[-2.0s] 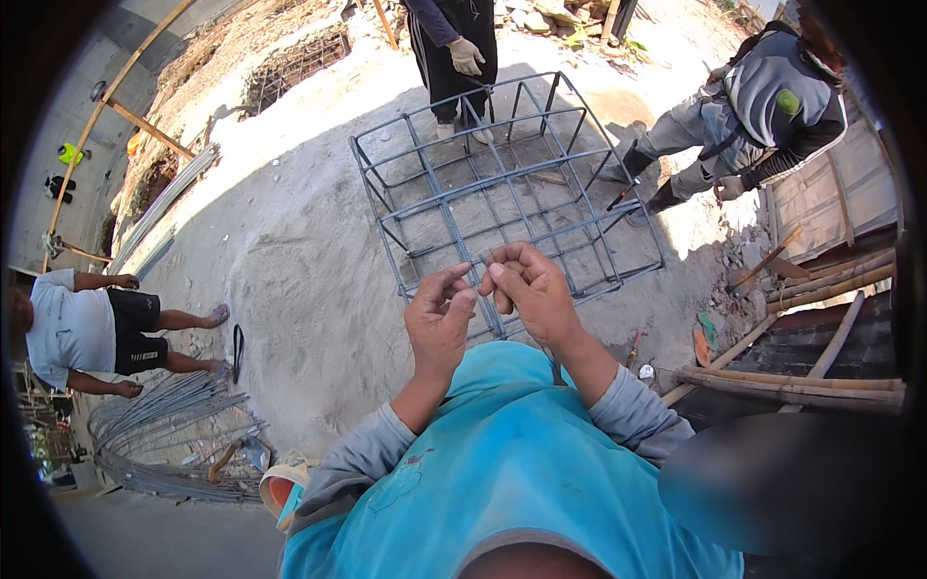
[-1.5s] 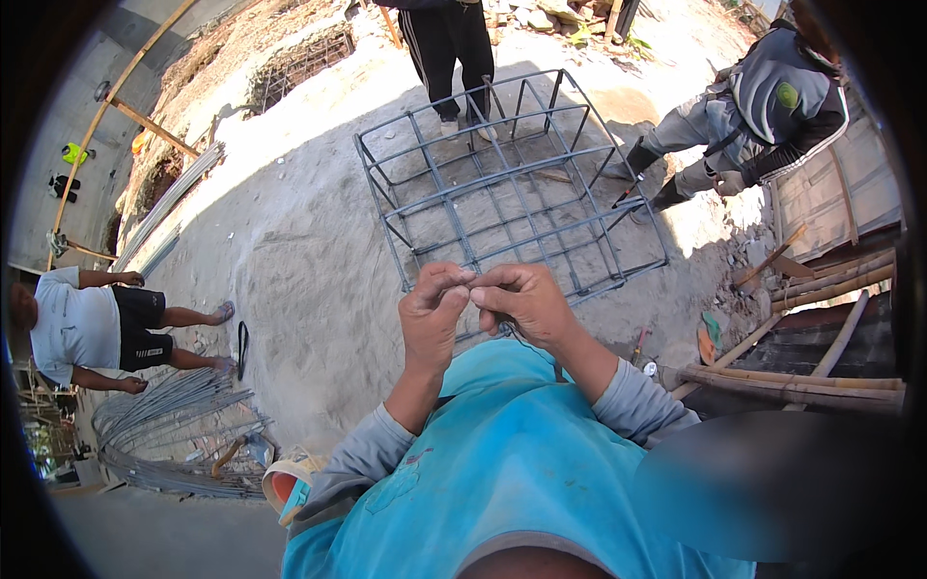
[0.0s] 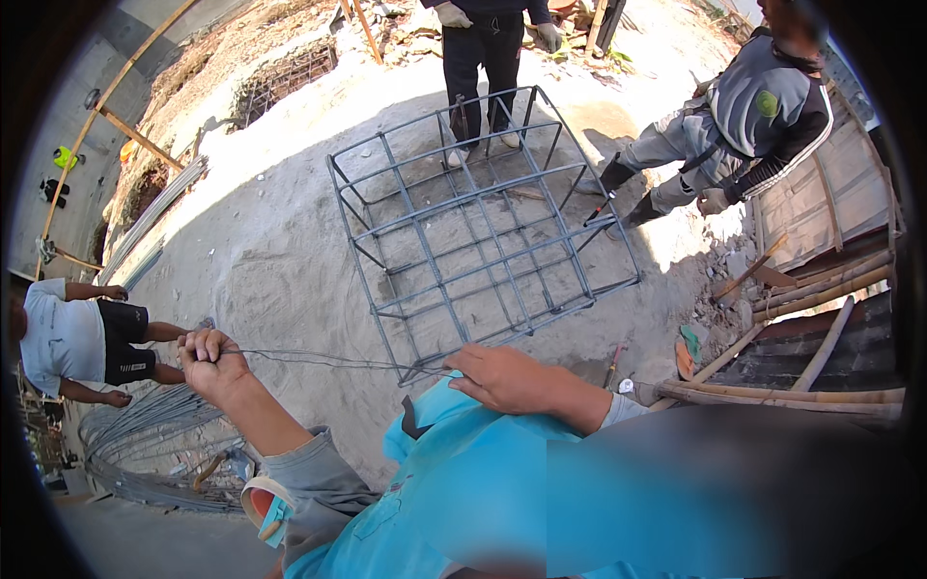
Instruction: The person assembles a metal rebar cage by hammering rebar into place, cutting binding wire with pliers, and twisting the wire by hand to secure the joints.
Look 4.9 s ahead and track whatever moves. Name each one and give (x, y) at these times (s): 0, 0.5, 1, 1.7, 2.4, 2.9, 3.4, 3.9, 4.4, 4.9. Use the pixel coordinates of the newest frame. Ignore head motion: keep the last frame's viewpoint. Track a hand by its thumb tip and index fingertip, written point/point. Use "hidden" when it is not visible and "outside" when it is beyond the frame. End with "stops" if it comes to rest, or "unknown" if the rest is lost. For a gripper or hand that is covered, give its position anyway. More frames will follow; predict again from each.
thin binding wire: (340, 362) (360, 382) (355, 351) (348, 339) (488, 332) (514, 305) (512, 313) (539, 302) (555, 281) (574, 310)
left hand: (178, 338)/(182, 337) (195, 381)/(196, 382) (192, 319)/(194, 322) (203, 278)/(202, 281) (268, 298)/(272, 297) (381, 299)/(379, 295) (492, 305)/(495, 304) (525, 300)/(528, 300) (542, 282)/(541, 282) (560, 311)/(559, 311)
right hand: (455, 387)/(450, 371) (484, 389)/(476, 382) (469, 367)/(472, 364) (459, 373)/(471, 383) (608, 345)/(608, 352) (613, 317)/(612, 316) (531, 318)/(519, 309) (558, 302)/(548, 298) (571, 279)/(562, 278) (594, 312)/(583, 308)

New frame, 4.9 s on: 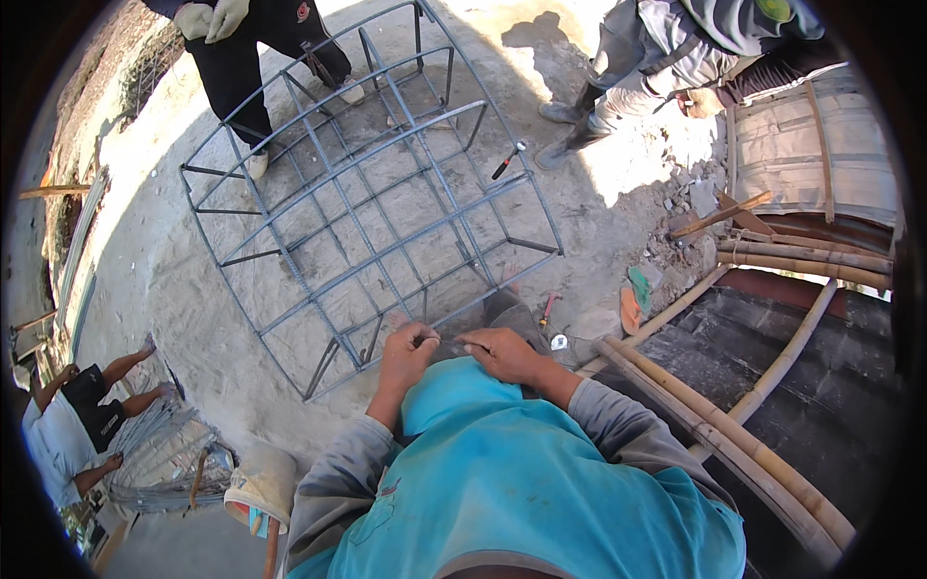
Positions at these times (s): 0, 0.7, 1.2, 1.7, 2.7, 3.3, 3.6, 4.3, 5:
thin binding wire: (449, 340) (537, 327) (578, 243) (641, 142) (526, 97) (519, 99) (501, 94) (485, 93) (511, 140)
left hand: (433, 339)/(434, 338) (520, 328)/(520, 323) (553, 244)/(552, 236) (547, 186)/(534, 178) (502, 147)/(488, 151) (500, 144)/(493, 152) (500, 144)/(484, 150) (499, 152)/(491, 153) (502, 152)/(501, 156)
right hand: (471, 348)/(459, 338) (562, 329)/(548, 326) (597, 237)/(586, 238) (605, 122)/(596, 126) (542, 91)/(532, 93) (529, 89)/(521, 94) (511, 84)/(503, 88) (488, 136)/(486, 139) (519, 134)/(513, 137)

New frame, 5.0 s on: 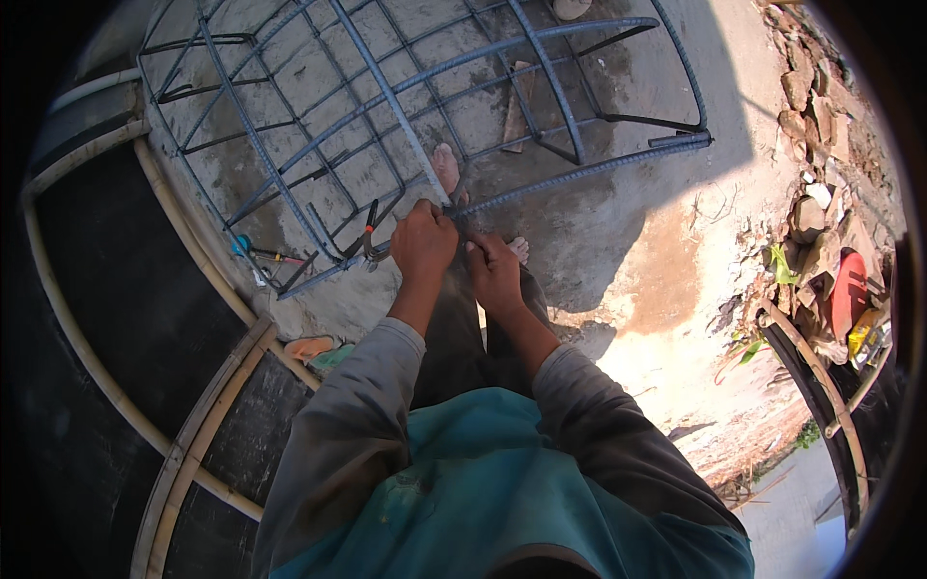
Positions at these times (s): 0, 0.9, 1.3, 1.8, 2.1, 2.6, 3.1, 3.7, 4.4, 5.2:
black and orange pincer pliers: (371, 236) (371, 236) (371, 236) (371, 236) (371, 236) (371, 236) (371, 236) (373, 243) (339, 334) (475, 284)
left hand: (437, 218)/(435, 215) (439, 246)/(436, 244) (447, 246)/(436, 246) (446, 236)/(444, 237) (446, 234)/(443, 236) (446, 231)/(445, 235) (463, 236)/(476, 251) (397, 260)/(384, 261) (330, 345)/(339, 332) (457, 246)/(462, 267)
right hand: (471, 246)/(466, 235) (439, 225)/(444, 224) (438, 193)/(442, 194) (461, 244)/(457, 233) (465, 288)/(463, 274) (465, 238)/(458, 245) (463, 228)/(470, 227) (464, 223)/(471, 227) (499, 234)/(501, 228) (483, 308)/(481, 307)

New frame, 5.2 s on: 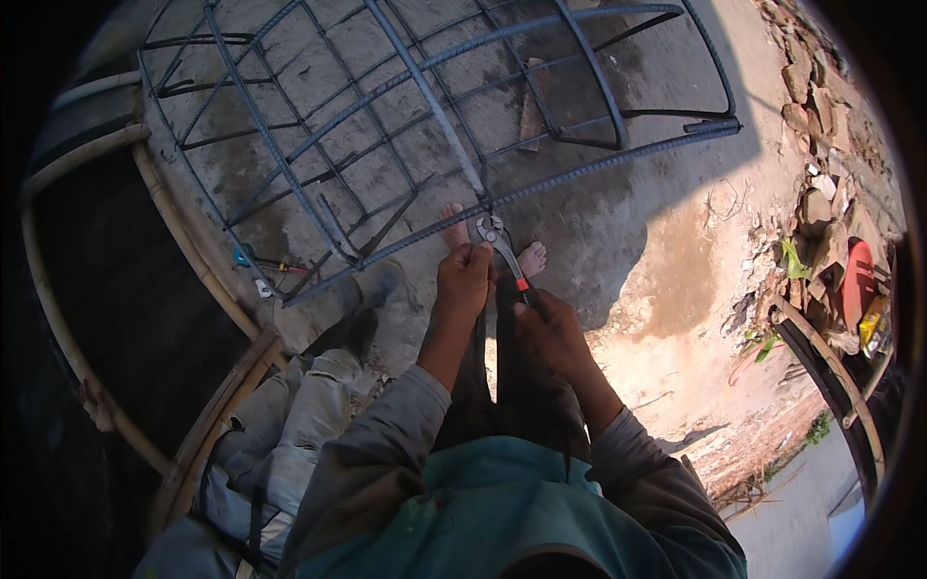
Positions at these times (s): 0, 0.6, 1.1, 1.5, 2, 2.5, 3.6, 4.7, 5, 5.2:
thin binding wire: (482, 239) (487, 237) (477, 234) (518, 223) (516, 240) (487, 254) (562, 261) (485, 311) (495, 272) (594, 254)
black and orange pincer pliers: (517, 278) (522, 264) (471, 281) (548, 253) (526, 264) (474, 266) (538, 258) (466, 273) (498, 273) (545, 253)
left hand: (486, 242)/(491, 266) (490, 237)/(499, 259) (467, 243)/(475, 262) (536, 233)/(549, 247) (532, 235)/(532, 245) (496, 281)/(479, 264) (537, 239)/(529, 235) (477, 292)/(467, 268) (519, 278)/(508, 259) (548, 231)/(552, 237)
right hand: (517, 309)/(514, 308) (534, 300)/(527, 286) (442, 338)/(439, 322) (585, 295)/(581, 263) (530, 334)/(541, 312) (423, 329)/(433, 314) (554, 323)/(556, 297) (413, 368)/(409, 349) (489, 348)/(491, 319) (579, 320)/(579, 283)

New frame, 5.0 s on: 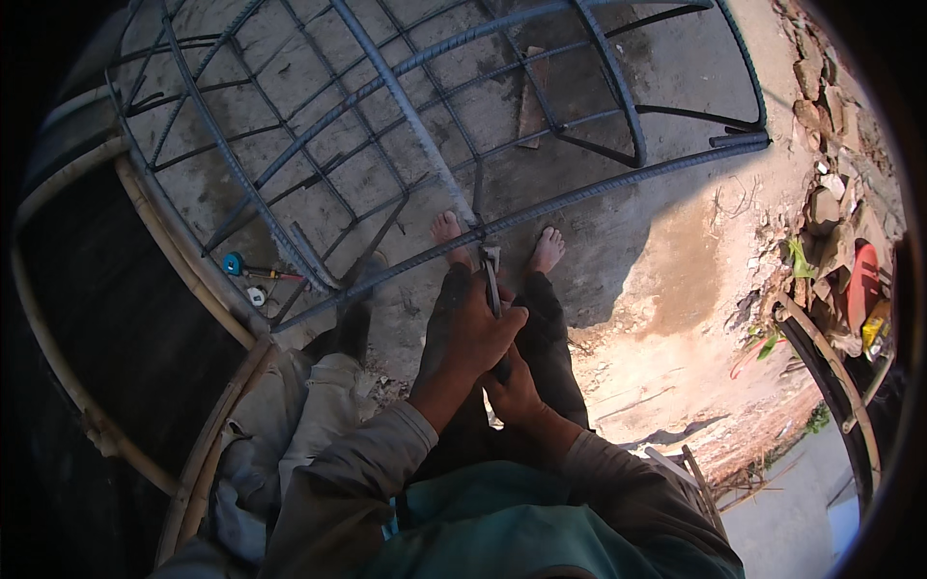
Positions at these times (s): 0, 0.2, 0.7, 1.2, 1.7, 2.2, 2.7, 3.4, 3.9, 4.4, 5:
thin binding wire: (492, 297) (601, 279) (535, 272) (520, 269) (531, 268) (505, 259) (497, 252) (491, 259) (471, 266) (503, 254) (450, 343)
black and orange pincer pliers: (495, 310) (550, 286) (535, 295) (524, 293) (539, 302) (534, 306) (534, 300) (521, 308) (637, 315) (692, 286) (831, 213)
left hand: (519, 304)/(507, 281) (551, 256)/(555, 258) (537, 252)/(542, 264) (546, 263)/(540, 269) (539, 261)/(544, 273) (510, 267)/(530, 262) (487, 249)/(519, 260) (496, 257)/(504, 269) (481, 258)/(500, 264) (524, 247)/(539, 255) (444, 349)/(455, 347)
right hand: (487, 373)/(489, 341) (582, 343)/(583, 304) (549, 364)/(552, 335) (528, 351)/(549, 322) (551, 361)/(553, 347) (550, 369)/(539, 331) (558, 365)/(554, 342) (542, 374)/(528, 358) (622, 381)/(618, 367) (677, 357)/(674, 345) (786, 209)/(794, 214)

